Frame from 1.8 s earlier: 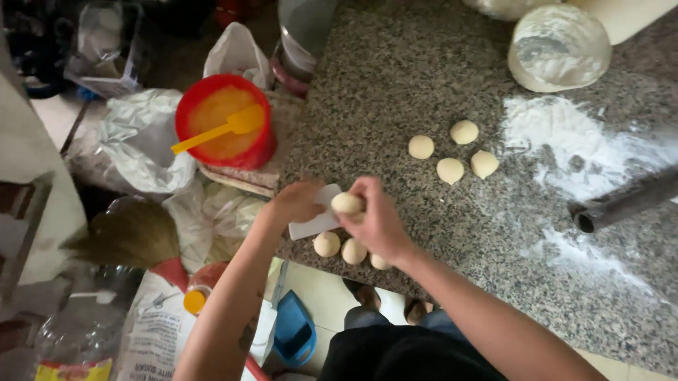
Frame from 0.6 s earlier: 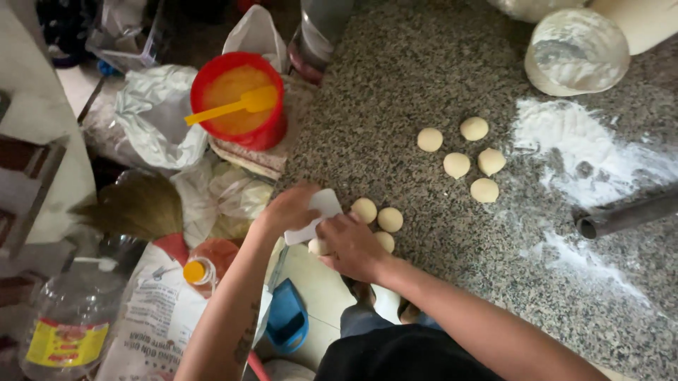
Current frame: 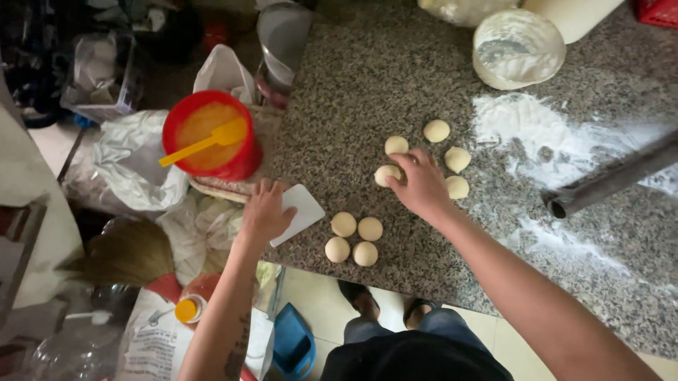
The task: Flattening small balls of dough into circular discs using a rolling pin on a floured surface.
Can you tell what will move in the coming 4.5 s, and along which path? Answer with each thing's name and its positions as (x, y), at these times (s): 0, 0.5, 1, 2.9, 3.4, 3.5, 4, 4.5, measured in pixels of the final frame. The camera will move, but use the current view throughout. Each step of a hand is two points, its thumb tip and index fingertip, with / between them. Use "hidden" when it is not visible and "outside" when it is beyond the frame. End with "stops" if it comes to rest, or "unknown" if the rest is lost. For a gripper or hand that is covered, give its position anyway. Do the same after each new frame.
dough ball: (457, 187) (457, 187) (457, 187) (457, 187) (457, 187) (457, 187) (468, 187) (480, 187)
dark rolling pin: (620, 176) (620, 176) (620, 176) (620, 176) (620, 176) (620, 176) (620, 176) (658, 162)
left hand: (297, 212)/(283, 191) (373, 161)/(418, 163) (489, 172)/(508, 168) outside outside outside (521, 163)/(515, 158) (510, 191)/(496, 173)
right hand: (387, 175)/(392, 156) (530, 154)/(523, 145) outside/(641, 181) unknown

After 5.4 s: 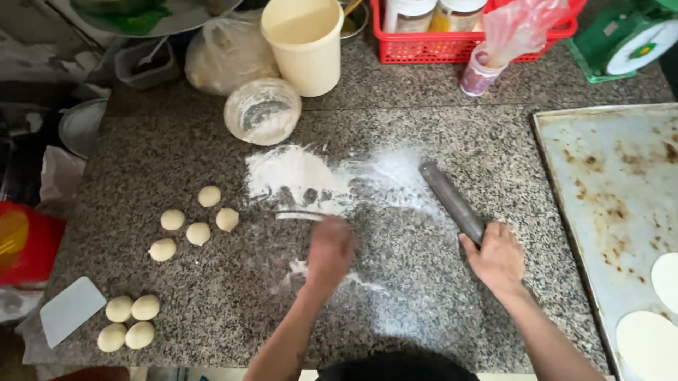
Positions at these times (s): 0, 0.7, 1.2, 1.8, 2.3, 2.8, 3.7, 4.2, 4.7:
dark rolling pin: (470, 223) (490, 235) (485, 232) (489, 235) stops
left hand: (344, 233)/(339, 223) (401, 240)/(405, 229) (368, 196)/(378, 216) (372, 194)/(383, 210) (377, 200)/(385, 219) (366, 201)/(381, 217) (373, 203)/(389, 209) (373, 196)/(386, 208) (367, 196)/(383, 208)

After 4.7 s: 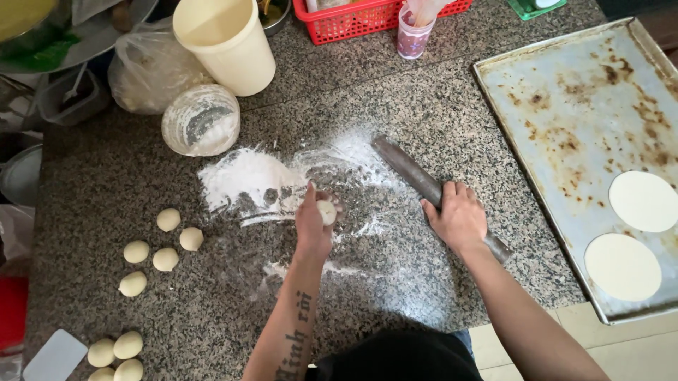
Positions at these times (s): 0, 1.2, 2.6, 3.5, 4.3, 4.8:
dough ball: (325, 213) hidden (356, 241) hidden (354, 233) (355, 224)
dark rolling pin: (441, 198) (437, 201) (441, 203) (438, 205) (374, 229) (380, 231)
left hand: (310, 186)/(329, 194) (378, 198)/(361, 177) (361, 239)/(357, 223) (380, 194)/(365, 172) (342, 213)/(328, 193) (350, 241)/(346, 217)
right hand: (424, 203)/(447, 196) (423, 207)/(447, 199) (427, 208)/(449, 201) (423, 214)/(447, 201) (354, 218)/(364, 189) (364, 244)/(367, 209)

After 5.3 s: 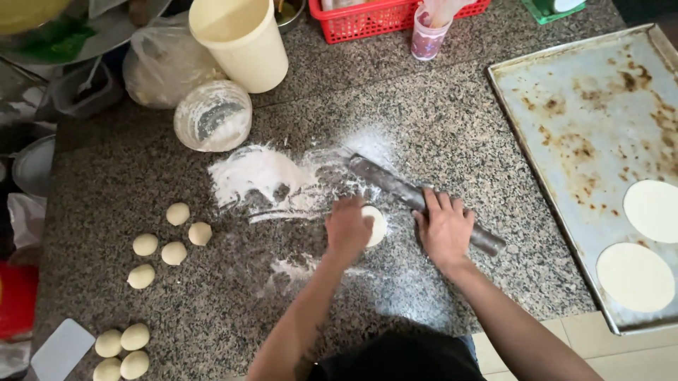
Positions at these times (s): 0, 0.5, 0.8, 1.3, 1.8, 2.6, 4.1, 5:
dark rolling pin: (425, 203) (423, 208) (404, 243) (396, 206) (410, 248) (412, 220) (451, 208) (398, 214)
left hand: (370, 221)/(364, 202) (388, 254)/(372, 224) (363, 243)/(356, 220) (346, 163)/(335, 142) (350, 258)/(352, 235) (356, 227)/(348, 203) (382, 217)/(366, 205) (356, 173)/(341, 150)
right hand: (417, 215)/(426, 193) (414, 221)/(422, 198) (398, 256)/(396, 232) (378, 170)/(394, 144) (408, 254)/(401, 229) (411, 236)/(406, 212) (442, 219)/(457, 197) (386, 179)/(402, 153)

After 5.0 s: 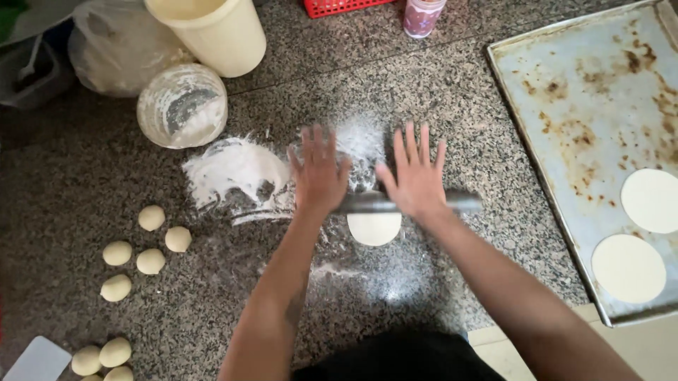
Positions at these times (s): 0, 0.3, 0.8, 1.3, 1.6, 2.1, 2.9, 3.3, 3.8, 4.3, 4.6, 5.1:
dough ball: (374, 220) (372, 222) (376, 217) (379, 224) (379, 222) (379, 216) (386, 221) (385, 221) (386, 211) (387, 214) (385, 212) (389, 218)
dark rolling pin: (392, 202) (393, 223) (441, 197) (432, 198) (399, 245) (392, 209) (466, 198) (422, 213) (401, 200) (415, 249) (470, 196) (438, 198)
left hand: (345, 158)/(329, 132) (351, 214)/(344, 186) (367, 214)/(358, 190) (358, 216)/(353, 202) (357, 248)/(347, 224) (351, 175)/(336, 149) (393, 212)/(381, 206) (357, 223)/(353, 197) (358, 153)/(341, 126) (360, 263)/(362, 233) (383, 201)/(374, 175) (361, 221)/(353, 198)
right hand: (379, 165)/(396, 135) (379, 219)/(394, 182) (434, 217)/(446, 191) (425, 217)/(433, 190) (395, 252)/(389, 225) (384, 179)/(402, 146) (455, 213)/(471, 188) (417, 227)/(422, 202) (394, 161)/(413, 131) (418, 257)/(408, 228) (460, 212)/(477, 187) (431, 216)/(440, 192)

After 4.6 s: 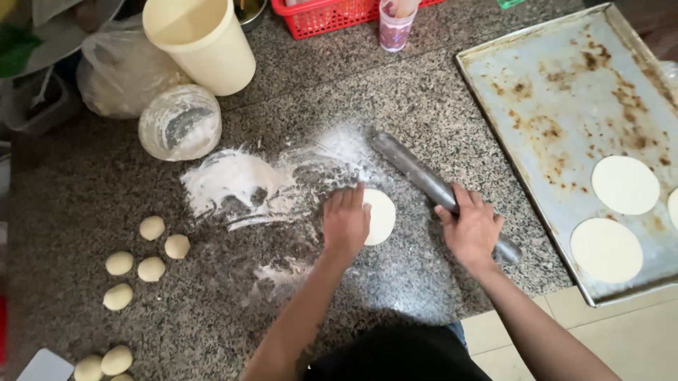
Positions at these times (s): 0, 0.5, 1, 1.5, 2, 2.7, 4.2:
dark rolling pin: (444, 196) (415, 199) (386, 213) (392, 234) (454, 194) (391, 239) (436, 198)
left hand: (367, 206)/(358, 182) (346, 224)/(338, 203) (344, 183)/(330, 158) (348, 249)/(343, 220) (375, 202)/(365, 182) (350, 240)/(339, 218) (359, 208)/(349, 187)
right hand: (436, 211)/(450, 188) (410, 215)/(417, 193) (374, 184)/(387, 159) (380, 246)/(388, 211) (445, 212)/(460, 187) (390, 252)/(384, 225) (430, 217)/(440, 193)

